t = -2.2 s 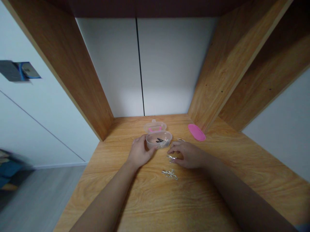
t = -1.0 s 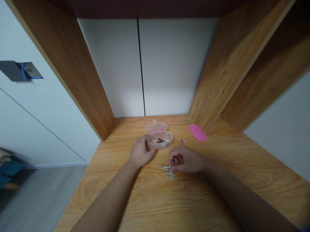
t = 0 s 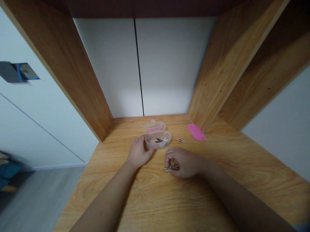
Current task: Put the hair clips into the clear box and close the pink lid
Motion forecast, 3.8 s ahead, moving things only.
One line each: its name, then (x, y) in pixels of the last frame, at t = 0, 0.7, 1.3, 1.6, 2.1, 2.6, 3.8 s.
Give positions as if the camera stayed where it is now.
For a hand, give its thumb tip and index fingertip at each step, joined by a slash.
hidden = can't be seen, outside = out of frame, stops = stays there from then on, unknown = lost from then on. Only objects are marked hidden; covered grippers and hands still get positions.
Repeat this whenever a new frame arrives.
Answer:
clear plastic box with hinged lid: (158, 138) (159, 139) (162, 142) (162, 142) (163, 143) (162, 142) (161, 141)
pink oval lid: (196, 132) (196, 132) (196, 132) (196, 132) (196, 132) (194, 131) (186, 129)
bunch of silver hair clips: (171, 168) (171, 142) (170, 140) (166, 145) stops
left hand: (155, 147)/(150, 136) (156, 148)/(153, 138) (158, 152)/(156, 140) (158, 153)/(156, 141) (158, 152)/(156, 140) (158, 151)/(155, 139) (157, 150)/(154, 139)
right hand: (173, 171)/(169, 169) (172, 144)/(171, 143) (170, 141)/(170, 138) (169, 142)/(169, 140) (179, 133)/(177, 132) (189, 133)/(187, 132) (188, 133)/(189, 126)

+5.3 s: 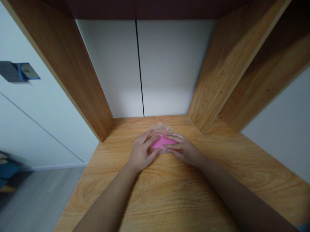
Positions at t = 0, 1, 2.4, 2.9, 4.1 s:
right hand: (169, 150)/(162, 146) (169, 149)/(161, 141) (181, 139)/(182, 140) (183, 138)/(182, 140) (189, 136)/(188, 138)

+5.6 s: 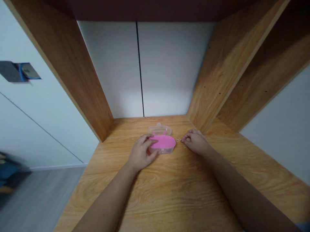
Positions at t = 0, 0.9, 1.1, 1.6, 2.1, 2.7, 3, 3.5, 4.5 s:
small black hair tie: (183, 140) (181, 137) (176, 135) (169, 141) stops
small white hair tie: (178, 140) (178, 140) (178, 140) (178, 140) (178, 140) (178, 140) (178, 140) (178, 140) (168, 143)
right hand: (184, 139)/(184, 141) (181, 136)/(182, 138) (177, 135)/(177, 136) (173, 137)/(171, 138) (181, 139)/(181, 139) (181, 139)/(181, 139) (179, 140)/(179, 140) (180, 139)/(179, 140) (170, 142)/(169, 142)

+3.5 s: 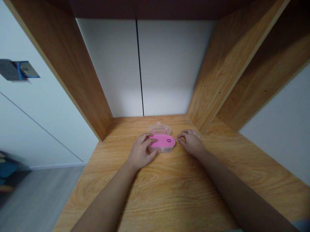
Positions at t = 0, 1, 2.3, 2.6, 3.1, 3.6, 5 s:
small white hair tie: (177, 139) (167, 142) (167, 144) stops
right hand: (179, 138)/(179, 139) (170, 141)/(168, 141) (189, 138)/(191, 140) (189, 138)/(190, 139) (192, 136)/(191, 136) (195, 136)/(194, 139) (187, 144)/(186, 144)

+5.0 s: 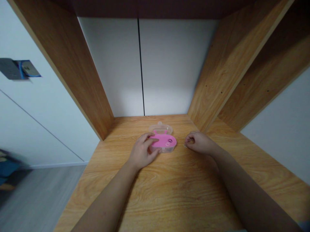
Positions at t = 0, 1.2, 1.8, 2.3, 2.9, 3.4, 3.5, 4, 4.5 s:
small pale blue hair tie: (186, 145) (185, 145) (171, 137) (169, 137) (165, 139) stops
small pale pink hair tie: (189, 138) (189, 138) (189, 138) (189, 138) (189, 138) (189, 138) (189, 138) (189, 137) (181, 132)
right hand: (188, 144)/(188, 144) (189, 145)/(190, 147) (173, 137)/(173, 139) (170, 137)/(169, 137) (197, 137)/(198, 139) (193, 134)/(194, 138) (191, 134)/(192, 137) (189, 136)/(189, 137) (182, 131)/(183, 133)

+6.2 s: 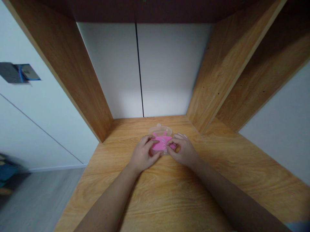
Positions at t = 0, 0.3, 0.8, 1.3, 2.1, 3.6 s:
left hand: (161, 153)/(159, 143) (161, 152)/(159, 142) (161, 153)/(159, 142) (161, 152)/(160, 140) (161, 152)/(151, 130) (160, 152)/(159, 136)
right hand: (169, 147)/(168, 147) (168, 148)/(168, 149) (170, 144)/(169, 144) (172, 135)/(173, 126) (176, 132)/(175, 125) (171, 141)/(165, 142)

